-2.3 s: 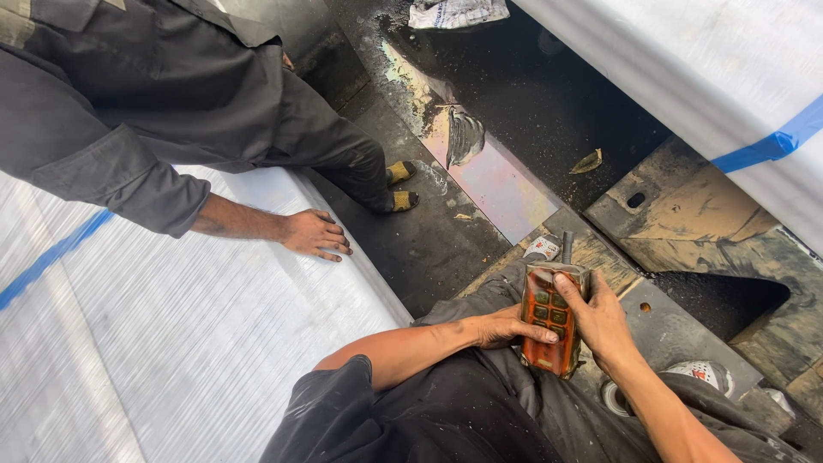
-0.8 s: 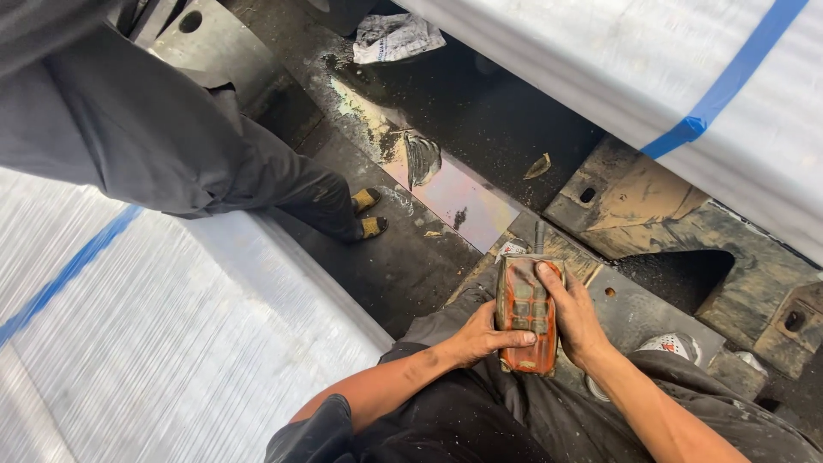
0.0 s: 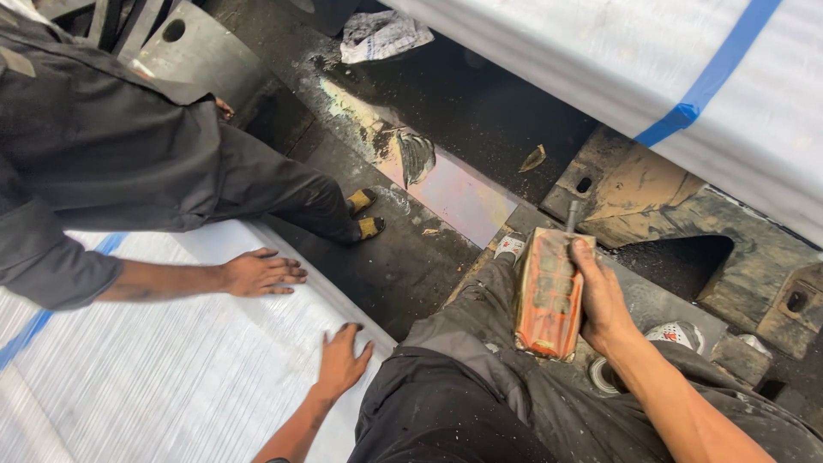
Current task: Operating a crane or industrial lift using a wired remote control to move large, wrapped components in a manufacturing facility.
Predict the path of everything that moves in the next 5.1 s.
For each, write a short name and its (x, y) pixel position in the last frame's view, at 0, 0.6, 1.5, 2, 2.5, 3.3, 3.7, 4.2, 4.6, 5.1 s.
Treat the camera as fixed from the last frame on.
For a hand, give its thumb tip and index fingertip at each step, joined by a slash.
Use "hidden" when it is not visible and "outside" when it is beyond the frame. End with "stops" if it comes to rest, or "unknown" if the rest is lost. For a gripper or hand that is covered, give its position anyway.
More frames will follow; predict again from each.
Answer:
left hand: (373, 345)/(363, 328) (356, 365)/(343, 342) (356, 363)/(344, 338) (357, 361)/(345, 336) (357, 359)/(344, 334) stops
right hand: (580, 241)/(555, 252) (572, 252)/(554, 259) (568, 250)/(554, 260) (564, 250)/(551, 258) (561, 250)/(550, 260) (573, 249)/(561, 254) (582, 247)/(567, 246) (582, 245)/(566, 246) (573, 246)/(561, 249) (567, 251)/(555, 251)

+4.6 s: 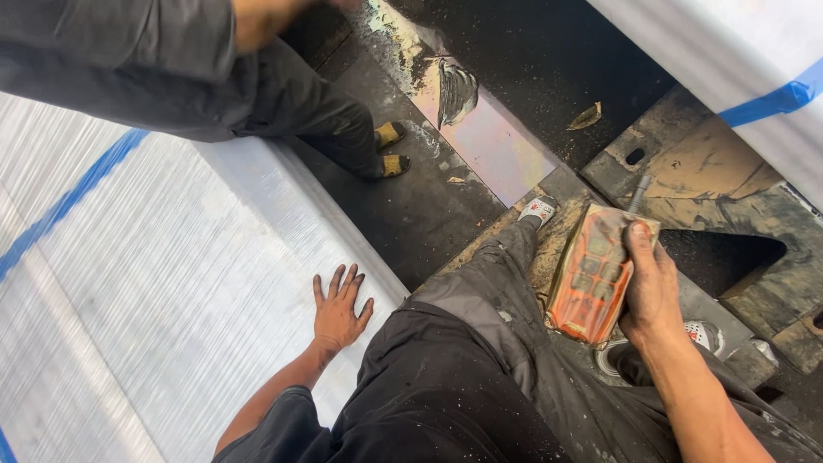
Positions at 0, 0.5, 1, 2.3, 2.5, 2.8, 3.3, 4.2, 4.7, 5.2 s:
right hand: (638, 227)/(618, 227) (630, 232)/(612, 229) (620, 230)/(602, 229) (631, 230)/(613, 228) (630, 231)/(612, 227) (631, 232)/(613, 228) (636, 232)/(617, 229) (630, 229)/(612, 225) stops

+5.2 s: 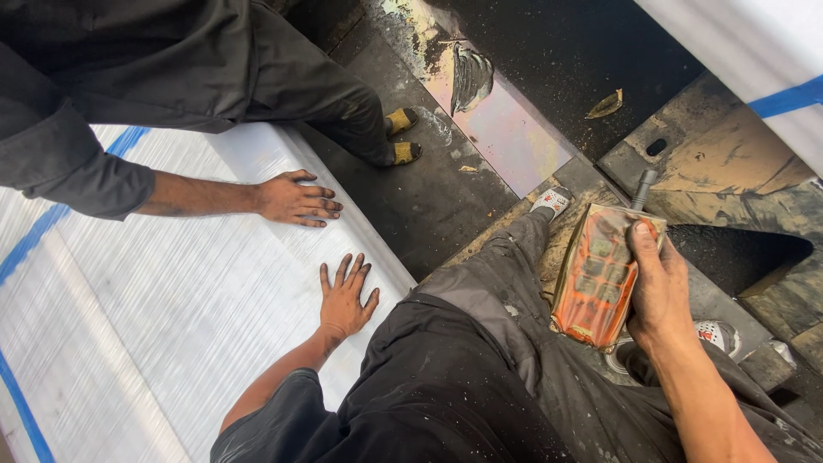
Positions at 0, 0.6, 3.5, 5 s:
orange crane remote control in a plastic cover: (604, 275) (604, 271) (646, 248) (640, 264)
left hand: (376, 291)/(367, 266) (377, 289)/(368, 264) outside (638, 283)/(621, 219)
right hand: (643, 227)/(623, 222) (643, 223)/(624, 218) (707, 194)/(681, 187) (695, 208)/(666, 213)

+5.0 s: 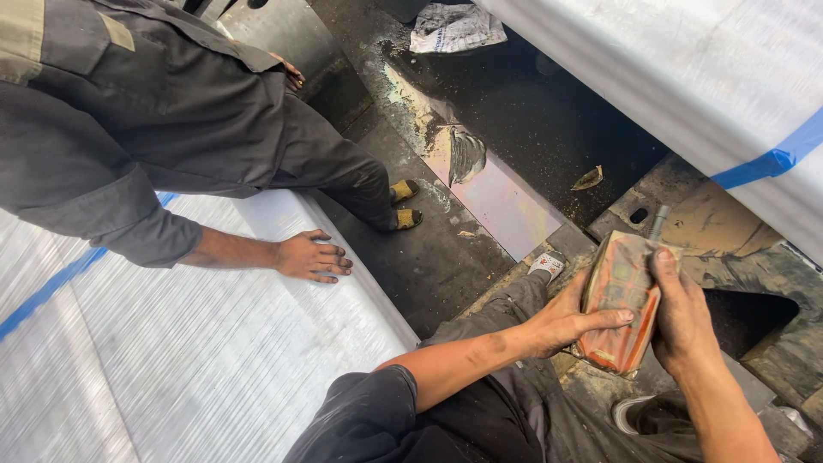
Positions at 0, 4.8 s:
orange crane remote control in a plastic cover: (625, 304) (582, 361)
left hand: (625, 320)/(605, 263) (571, 369)/(563, 334)

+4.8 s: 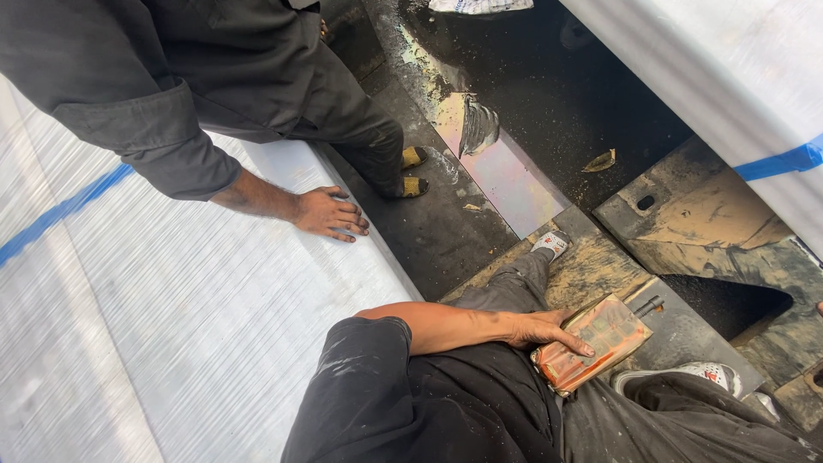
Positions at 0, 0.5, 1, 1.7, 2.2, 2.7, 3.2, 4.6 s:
orange crane remote control in a plastic cover: (593, 343) (598, 346) (599, 343) (607, 329) (610, 326) (612, 328) (617, 332) (608, 325)
left hand: (585, 351)/(572, 317) (588, 355)/(588, 327) (591, 355)/(596, 323) (605, 349)/(613, 326) (605, 353)/(615, 329) (611, 355)/(615, 329) (611, 357)/(618, 323) (609, 350)/(614, 322)

